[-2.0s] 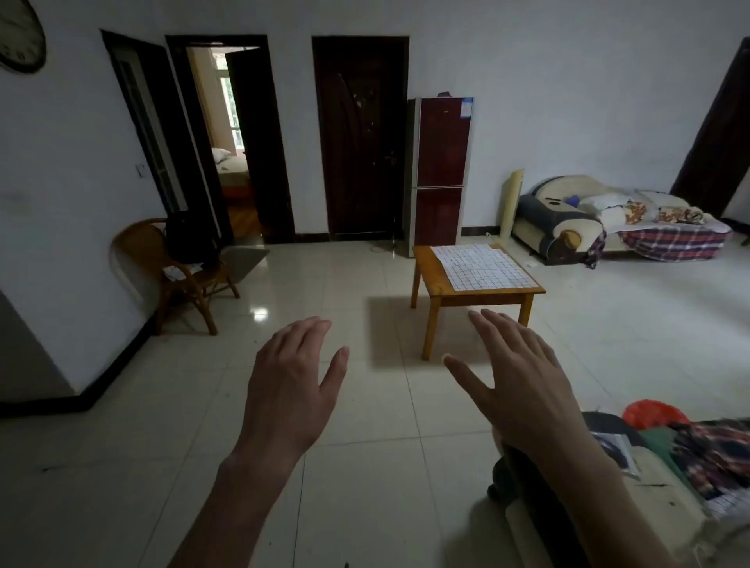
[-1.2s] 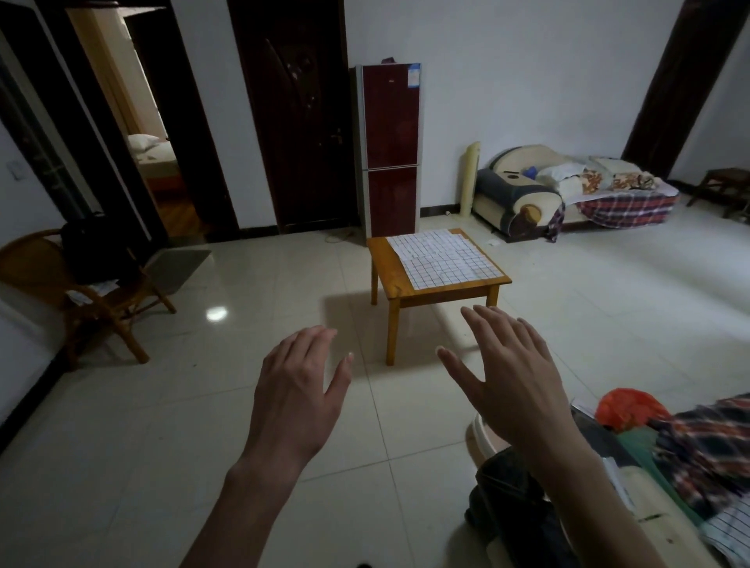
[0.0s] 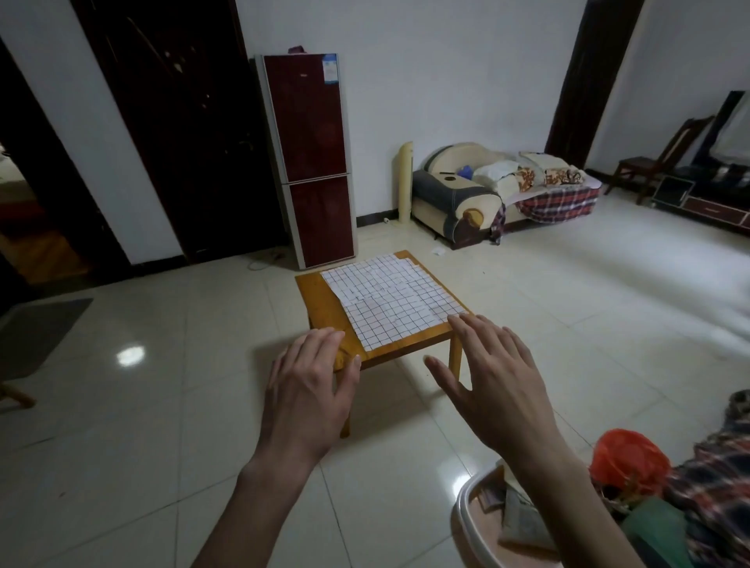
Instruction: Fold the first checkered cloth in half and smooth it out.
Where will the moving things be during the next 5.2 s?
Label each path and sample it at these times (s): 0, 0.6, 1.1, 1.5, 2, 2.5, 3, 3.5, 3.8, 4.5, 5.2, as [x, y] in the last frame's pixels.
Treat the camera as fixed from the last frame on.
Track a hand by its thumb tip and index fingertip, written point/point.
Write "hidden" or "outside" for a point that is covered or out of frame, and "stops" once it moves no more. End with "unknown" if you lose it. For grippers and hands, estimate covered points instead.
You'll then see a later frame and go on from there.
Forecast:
white checkered cloth: [388, 317] [388, 317] [388, 317] [388, 317] [388, 317] [388, 317] [388, 317] [388, 317] [388, 317] [388, 317] [382, 296]
left hand: [356, 358]/[340, 335] [399, 260]/[383, 252] [391, 239]/[379, 235] [368, 226]/[359, 223] [364, 230]/[356, 228] [369, 242]/[362, 240] [375, 255]/[369, 255] [375, 279]/[369, 279] [372, 296]/[366, 296] [374, 314]/[370, 310] [368, 308]/[370, 293]
right hand: [429, 358]/[451, 322] [444, 254]/[454, 237] [425, 230]/[433, 221] [401, 218]/[409, 213] [392, 223]/[398, 216] [398, 231]/[399, 225] [397, 248]/[395, 245] [399, 272]/[396, 269] [397, 294]/[392, 287] [391, 306]/[386, 303] [395, 285]/[396, 287]

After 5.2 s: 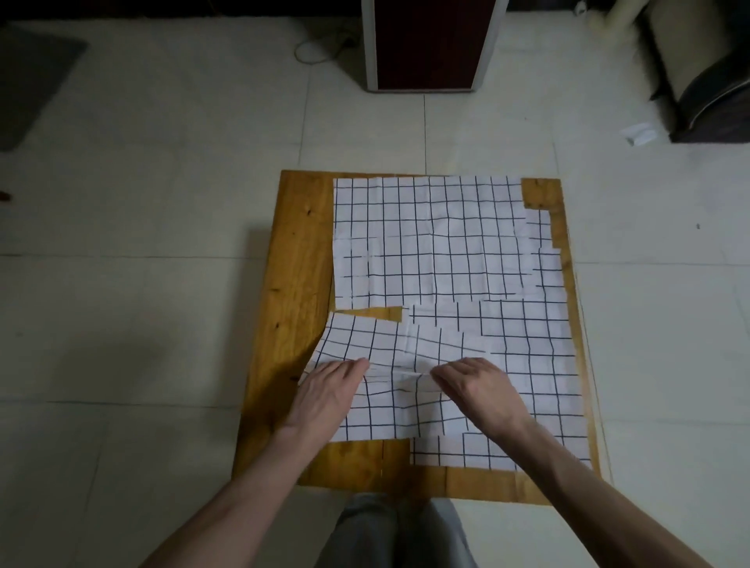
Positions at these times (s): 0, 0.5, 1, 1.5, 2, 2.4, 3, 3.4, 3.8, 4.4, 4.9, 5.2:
white checkered cloth: [398, 375] [408, 342] [416, 324] [415, 357] [417, 363] [417, 365] [414, 364] [402, 366] [402, 367] [400, 367] [401, 367] [394, 363]
left hand: [343, 406]/[363, 372] [305, 349]/[336, 314] [312, 369]/[330, 341] [332, 442]/[349, 411] [379, 439]/[376, 402] [409, 453]/[401, 410] [372, 444]/[355, 403] [364, 449]/[344, 406] [398, 427]/[389, 388] [419, 421]/[402, 382] [418, 424]/[402, 381] [416, 416]/[402, 379]
right hand: [438, 377]/[439, 379] [494, 338]/[488, 329] [518, 363]/[499, 342] [479, 403]/[473, 391] [442, 432]/[443, 398] [405, 449]/[413, 408] [439, 440]/[453, 401] [457, 433]/[475, 398] [470, 412]/[492, 386] [465, 396]/[498, 387] [459, 390]/[467, 374] [439, 392]/[432, 378]

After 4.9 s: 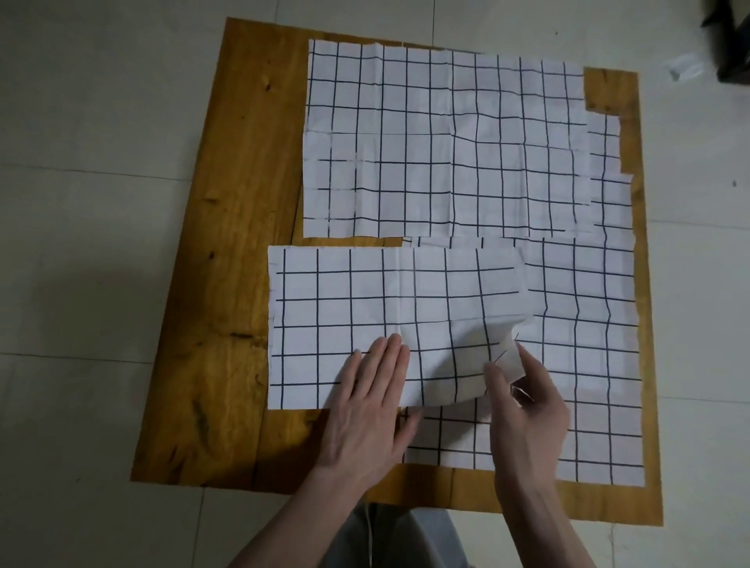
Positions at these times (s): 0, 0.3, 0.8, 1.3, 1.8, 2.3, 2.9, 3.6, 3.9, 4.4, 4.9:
white checkered cloth: [400, 326] [393, 320] [335, 312] [327, 325] [333, 329] [332, 312] [301, 304] stops
left hand: [417, 407]/[397, 346] [419, 399]/[398, 344] [342, 403]/[304, 342] [318, 414]/[276, 357] [296, 415]/[284, 367] [302, 386]/[284, 342] [300, 398]/[276, 352] [266, 418]/[247, 361] [252, 419]/[232, 361] [254, 421]/[233, 362] [296, 414]/[295, 359]
right hand: [491, 364]/[506, 342] [476, 372]/[462, 347] [331, 385]/[329, 333] [285, 381]/[271, 349] [367, 342]/[354, 317] [330, 375]/[350, 332] [309, 405]/[307, 355] [324, 413]/[328, 354] [338, 411]/[354, 349] [333, 412]/[360, 350] [340, 378]/[355, 340]

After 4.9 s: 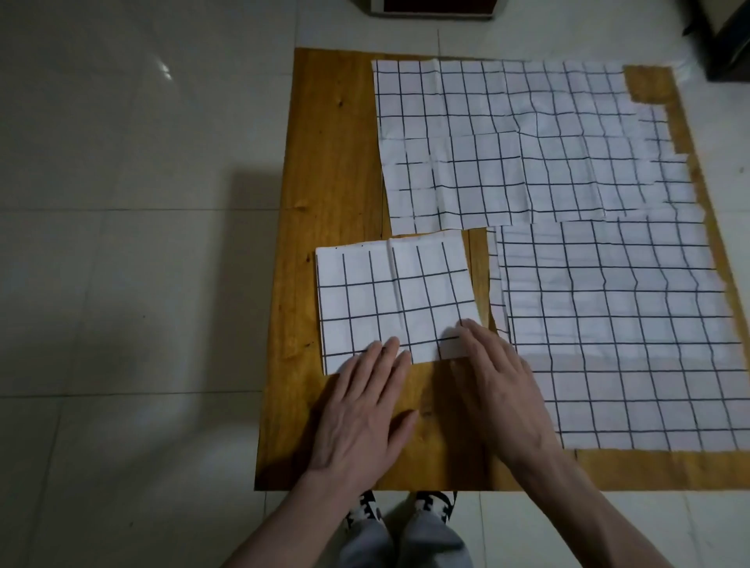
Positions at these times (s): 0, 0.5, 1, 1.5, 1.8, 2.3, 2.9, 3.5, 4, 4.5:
white checkered cloth: [397, 301] [390, 305] [394, 306] [408, 310] [382, 315] [369, 317] [384, 314] [392, 317] stops
left hand: [415, 405]/[400, 352] [413, 408]/[397, 357] [420, 406]/[402, 357] [444, 418]/[424, 357] [403, 408]/[367, 346] [372, 422]/[338, 353] [361, 407]/[339, 358] [376, 394]/[359, 342] [380, 409]/[362, 354] [366, 407]/[349, 354]
right hand: [457, 363]/[461, 327] [449, 341]/[476, 328] [459, 337]/[484, 319] [465, 342]/[461, 313] [407, 360]/[408, 318] [365, 389]/[354, 352] [406, 355]/[394, 321] [393, 380]/[389, 337] [385, 413]/[383, 356] [435, 400]/[444, 344]

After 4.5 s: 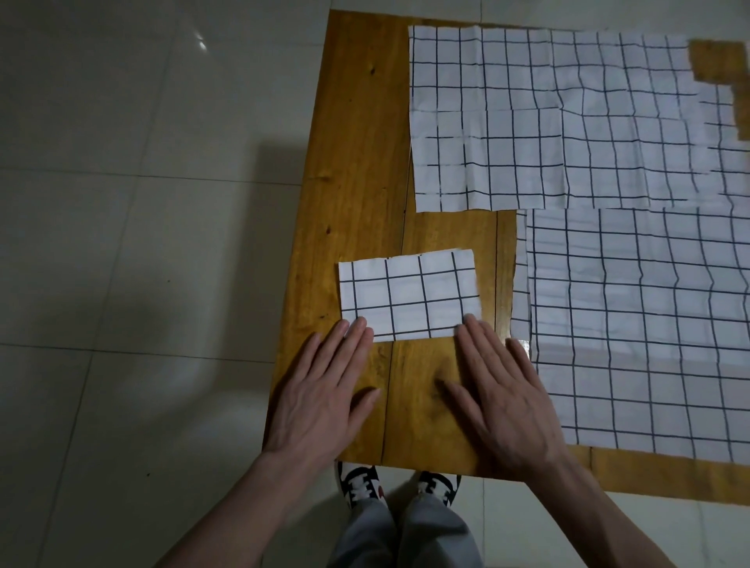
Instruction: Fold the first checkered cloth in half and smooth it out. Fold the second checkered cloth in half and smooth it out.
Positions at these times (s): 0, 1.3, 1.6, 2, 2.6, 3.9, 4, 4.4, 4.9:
white checkered cloth: [409, 297] [381, 360] [367, 366] [344, 366] [334, 367] stops
left hand: [377, 383]/[363, 329] [384, 366]/[372, 321] [360, 381]/[357, 330] [328, 380]/[325, 332] [320, 389]/[318, 339] [682, 198]/[561, 35] outside/[658, 27] outside outside
right hand: [448, 383]/[462, 327] [413, 387]/[416, 343] [396, 398]/[392, 348] [367, 400]/[369, 350] [353, 402]/[359, 352] outside outside outside outside

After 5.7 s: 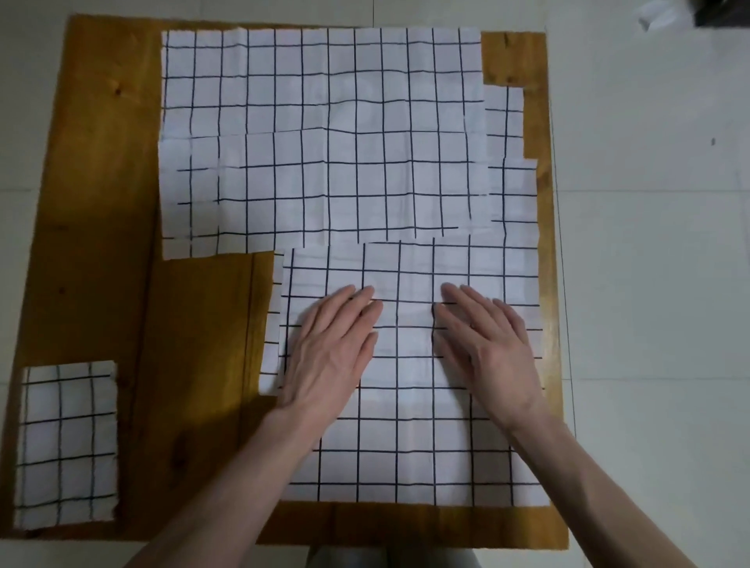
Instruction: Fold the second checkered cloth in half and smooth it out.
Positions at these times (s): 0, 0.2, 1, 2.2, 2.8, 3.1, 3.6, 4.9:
white checkered cloth: [410, 328] [411, 335] [422, 329] [414, 290] stops
left hand: [371, 331]/[374, 303] [368, 329]/[371, 313] [322, 297]/[322, 282] [289, 412]/[324, 365] [382, 436]/[376, 373] [404, 443]/[380, 372] [386, 441]/[360, 372] [360, 431]/[345, 372]
right hand: [443, 331]/[439, 310] [445, 331]/[440, 319] [524, 308]/[521, 302] [504, 379]/[488, 341] [433, 429]/[441, 367] [383, 449]/[399, 380] [400, 445]/[417, 378] [503, 415]/[519, 363]

